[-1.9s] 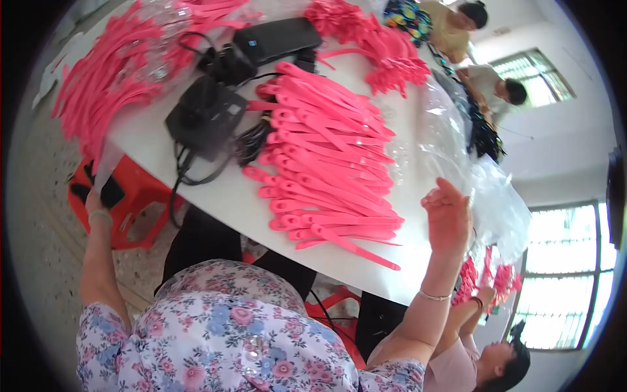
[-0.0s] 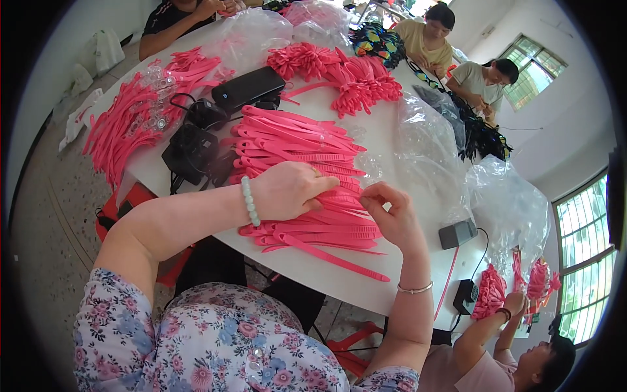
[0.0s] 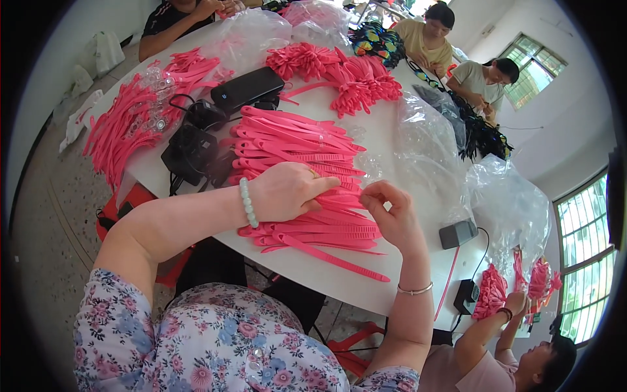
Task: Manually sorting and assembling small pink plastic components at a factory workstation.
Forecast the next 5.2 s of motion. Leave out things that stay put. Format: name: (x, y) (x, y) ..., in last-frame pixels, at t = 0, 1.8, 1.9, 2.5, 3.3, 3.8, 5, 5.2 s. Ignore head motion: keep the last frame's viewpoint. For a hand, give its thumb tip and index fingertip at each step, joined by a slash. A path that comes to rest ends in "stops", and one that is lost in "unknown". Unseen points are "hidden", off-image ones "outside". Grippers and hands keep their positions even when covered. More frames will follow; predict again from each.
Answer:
pink silicone strap: (345, 188) (298, 214) (297, 213) (296, 208) (296, 206) (298, 206) (297, 217) (299, 216)
small clear plastic clip: hidden (382, 184) (382, 183) hidden hidden hidden (363, 179) (365, 180)
left hand: (317, 206)/(335, 182) (350, 175)/(356, 173) (350, 175)/(356, 173) (341, 162)/(347, 165) (339, 161)/(346, 164) (340, 157)/(347, 160) (351, 180)/(357, 178) (351, 180)/(356, 178)
right hand: (366, 201)/(364, 197) (382, 194)/(384, 180) (382, 195)/(383, 180) (410, 187)/(411, 184) (426, 189)/(430, 187) (432, 190)/(434, 189) (362, 188)/(357, 176) (362, 189)/(358, 174)

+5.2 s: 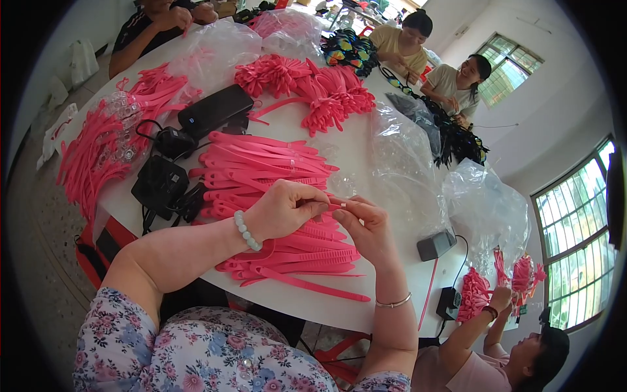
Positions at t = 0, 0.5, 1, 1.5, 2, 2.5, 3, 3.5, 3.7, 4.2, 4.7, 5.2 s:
pink silicone strap: (273, 245) (275, 250) (320, 217) (335, 218) (344, 199) (284, 156) (271, 148) (271, 148) (271, 148) hidden hidden hidden
pink silicone strap: hidden hidden hidden hidden hidden hidden (298, 213) (309, 208) (314, 208) (324, 199) (321, 199) (329, 205)
left hand: (324, 206)/(330, 203) (325, 214)/(330, 208) (328, 227)/(338, 211) (332, 226)/(339, 214) (330, 205)/(336, 198) (292, 157)/(291, 142) (289, 224)/(290, 213) (296, 215)/(302, 205) (321, 217)/(332, 202) (322, 200)/(325, 204) (315, 203)/(323, 200) (321, 208)/(326, 204)
right hand: (336, 214)/(331, 199) (333, 223)/(332, 216) (343, 220)/(344, 221) (370, 214)/(367, 224) (413, 196)/(400, 200) (387, 203)/(380, 202) (374, 202)/(369, 201) (340, 223)/(338, 218) (346, 216)/(344, 210) (409, 216)/(407, 210) (408, 213)/(411, 213) (354, 209)/(354, 200)

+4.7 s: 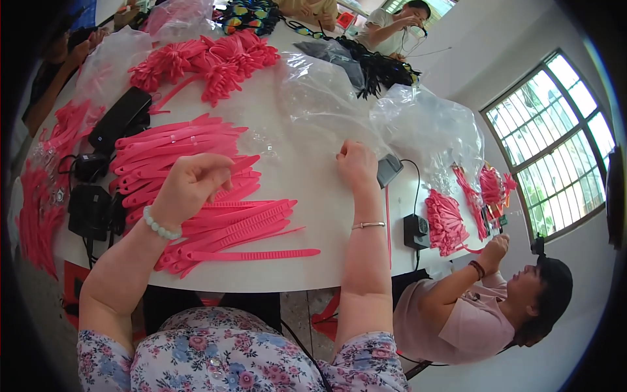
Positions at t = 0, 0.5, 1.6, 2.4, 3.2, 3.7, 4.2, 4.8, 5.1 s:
pink silicone strap: (233, 167) (243, 170) (235, 178) (159, 142) (162, 137) (162, 137) hidden hidden hidden
pink silicone strap: hidden hidden hidden hidden (225, 179) (212, 191) (206, 221) (258, 187) (233, 168)
left hand: (225, 172)/(234, 166) (234, 175)/(238, 169) (244, 186)/(242, 167) (194, 146)/(192, 124) (208, 189)/(203, 187) (166, 190)/(163, 184) (194, 152)/(193, 144) (254, 185)/(258, 184) (239, 164)/(244, 163)
right hand: (343, 153)/(346, 152) (268, 165)/(266, 156) (263, 164)/(264, 169) (290, 141)/(280, 146) (269, 178)/(270, 176) (285, 177)/(284, 170) (275, 215)/(267, 215) (281, 182)/(275, 177) (349, 159)/(348, 160)

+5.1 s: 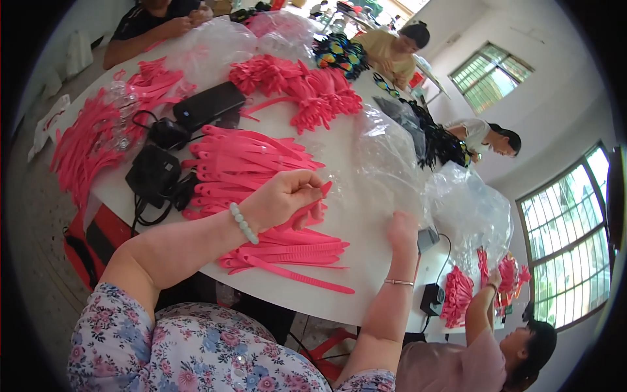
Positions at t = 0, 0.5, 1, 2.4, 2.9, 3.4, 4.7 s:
pink silicone strap: (313, 196) (305, 176) (315, 196) (318, 194) (295, 146) (259, 141) (259, 141)
pink silicone strap: hidden hidden hidden hidden hidden (288, 225) (317, 210)
left hand: (317, 194)/(321, 195) (312, 173)/(316, 177) (310, 198)/(313, 195) (317, 202)/(316, 186) (294, 151)/(297, 135) (283, 222)/(278, 211) (291, 218)/(301, 204)
right hand: (394, 217)/(393, 217) (389, 211)/(388, 210) (333, 199)/(332, 192) (395, 190)/(384, 195) (386, 209)/(388, 206) (385, 212)/(388, 212) (367, 188)/(356, 185)

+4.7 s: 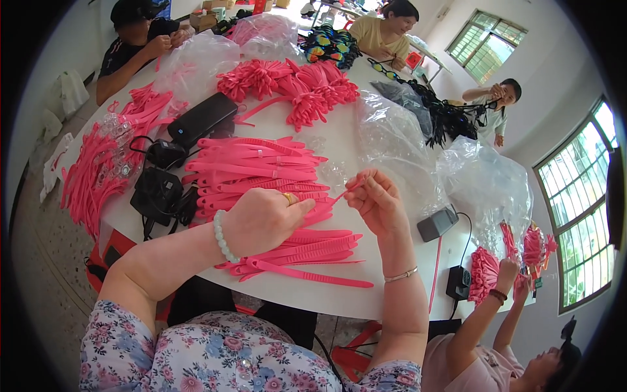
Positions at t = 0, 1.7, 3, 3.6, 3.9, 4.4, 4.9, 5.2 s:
pink silicone strap: (323, 207) (320, 194) (318, 201) (315, 201) (320, 204) (322, 188) (264, 153) (256, 146)
left hand: (297, 218)/(306, 202) (315, 196)/(317, 193) (315, 202)/(317, 201) (330, 208)/(330, 192) (333, 212)/(334, 195) (321, 197)/(319, 181) (284, 176)/(278, 164) (286, 221)/(281, 210)
right hand: (373, 176)/(362, 175) (347, 191)/(344, 185) (334, 208)/(333, 194) (338, 199)/(337, 202) (345, 198)/(345, 205) (387, 174)/(377, 180) (374, 177)/(364, 182) (329, 220)/(327, 215)

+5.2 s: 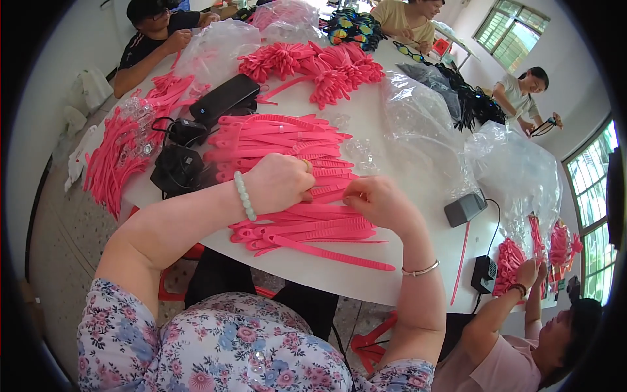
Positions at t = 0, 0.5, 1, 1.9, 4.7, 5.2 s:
pink silicone strap: (323, 206) (327, 175) (315, 154) (342, 180) (324, 178) (314, 154)
left hand: (308, 196)/(303, 186) (309, 173)/(312, 172) (300, 142)/(310, 145) (328, 180)/(333, 177) (337, 189)/(335, 172) (326, 163)/(319, 153)
right hand: (352, 197)/(350, 192) (347, 178)/(348, 167) (441, 192)/(440, 190) (379, 175)/(369, 173) unknown

